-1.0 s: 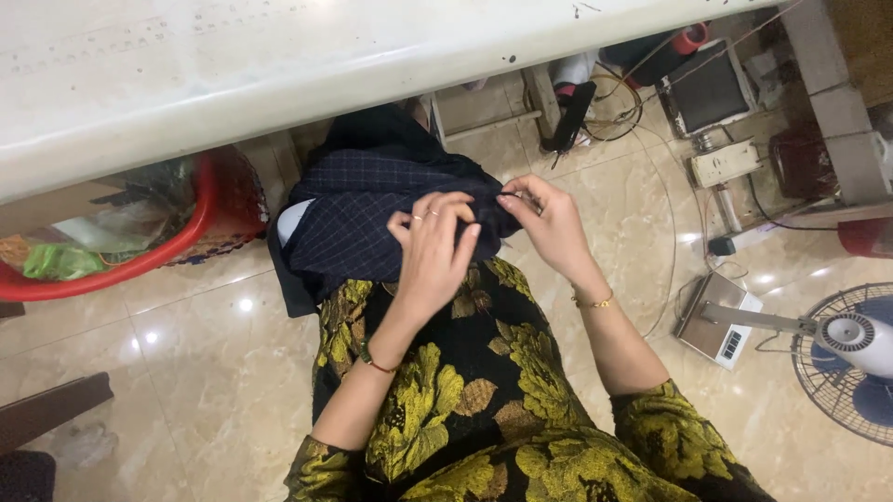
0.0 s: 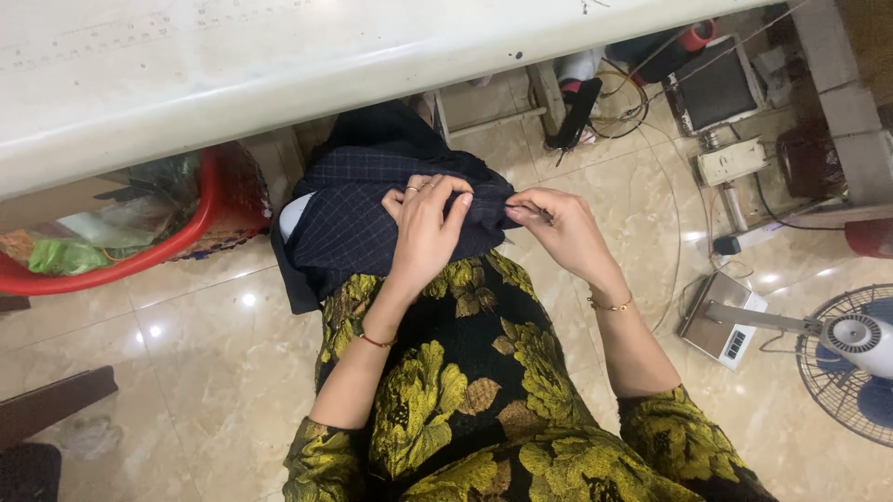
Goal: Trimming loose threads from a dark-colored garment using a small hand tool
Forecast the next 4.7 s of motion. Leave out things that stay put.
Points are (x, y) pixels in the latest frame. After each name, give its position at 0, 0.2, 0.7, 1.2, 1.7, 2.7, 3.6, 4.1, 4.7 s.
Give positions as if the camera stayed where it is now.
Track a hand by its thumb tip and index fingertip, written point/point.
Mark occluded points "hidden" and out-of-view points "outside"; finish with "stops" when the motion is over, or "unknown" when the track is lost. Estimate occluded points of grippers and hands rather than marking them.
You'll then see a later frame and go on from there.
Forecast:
small metal thread snips: (536, 212) (539, 210) (540, 214) (540, 226) (541, 247) (530, 260) (497, 248) (510, 236) (513, 243)
left hand: (468, 200)/(471, 195) (503, 238)/(490, 207) (492, 213)/(490, 215) (498, 235)/(493, 215) (464, 263)/(465, 264) (459, 242)/(475, 249) (423, 228)/(436, 205) (429, 220)/(445, 201) (424, 222)/(437, 204)
right hand: (507, 215)/(500, 208) (511, 213)/(505, 214) (510, 214)/(507, 214) (511, 223)/(504, 221) (513, 249)/(508, 232) (515, 238)/(512, 228) (487, 208)/(483, 213) (495, 208)/(490, 205) (495, 212)/(503, 224)

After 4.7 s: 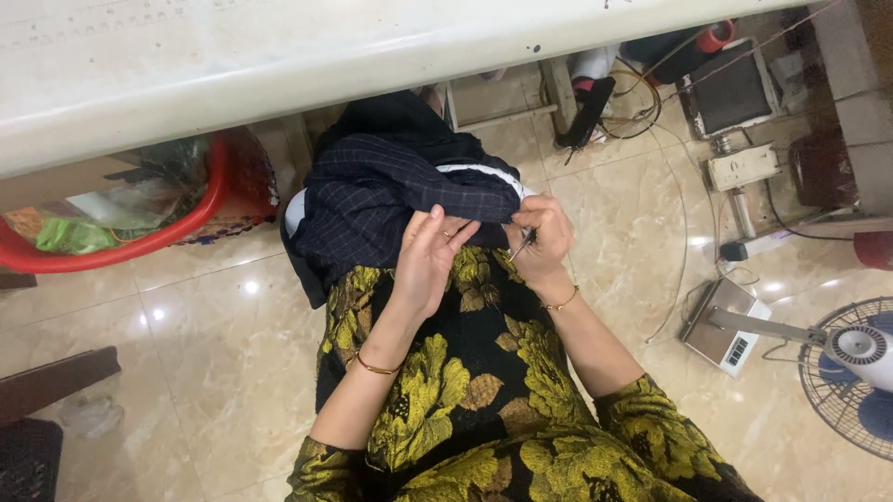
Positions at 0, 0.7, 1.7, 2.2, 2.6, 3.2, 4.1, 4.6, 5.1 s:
navy checked garment: (388, 199) (385, 188) (423, 199) (382, 200) (380, 200) (384, 187) (390, 202) (386, 203) (387, 186)
small metal thread snips: (526, 240) (539, 239) (558, 191) (559, 178) (555, 179) (561, 173) (509, 241) (509, 212) (507, 220)
left hand: (436, 215)/(451, 198) (402, 212)/(403, 195) (428, 181)/(421, 174) (484, 195)/(478, 191) (474, 199)/(470, 203) (463, 203)/(459, 200) (392, 259)/(373, 240) (383, 255)/(385, 249) (421, 230)/(424, 212)
right hand: (509, 208)/(517, 221) (524, 211)/(528, 225) (525, 189)/(524, 195) (527, 169)/(527, 182) (521, 167)/(525, 183) (533, 157)/(533, 176) (487, 221)/(478, 208) (491, 188)/(487, 186) (488, 198)/(493, 199)

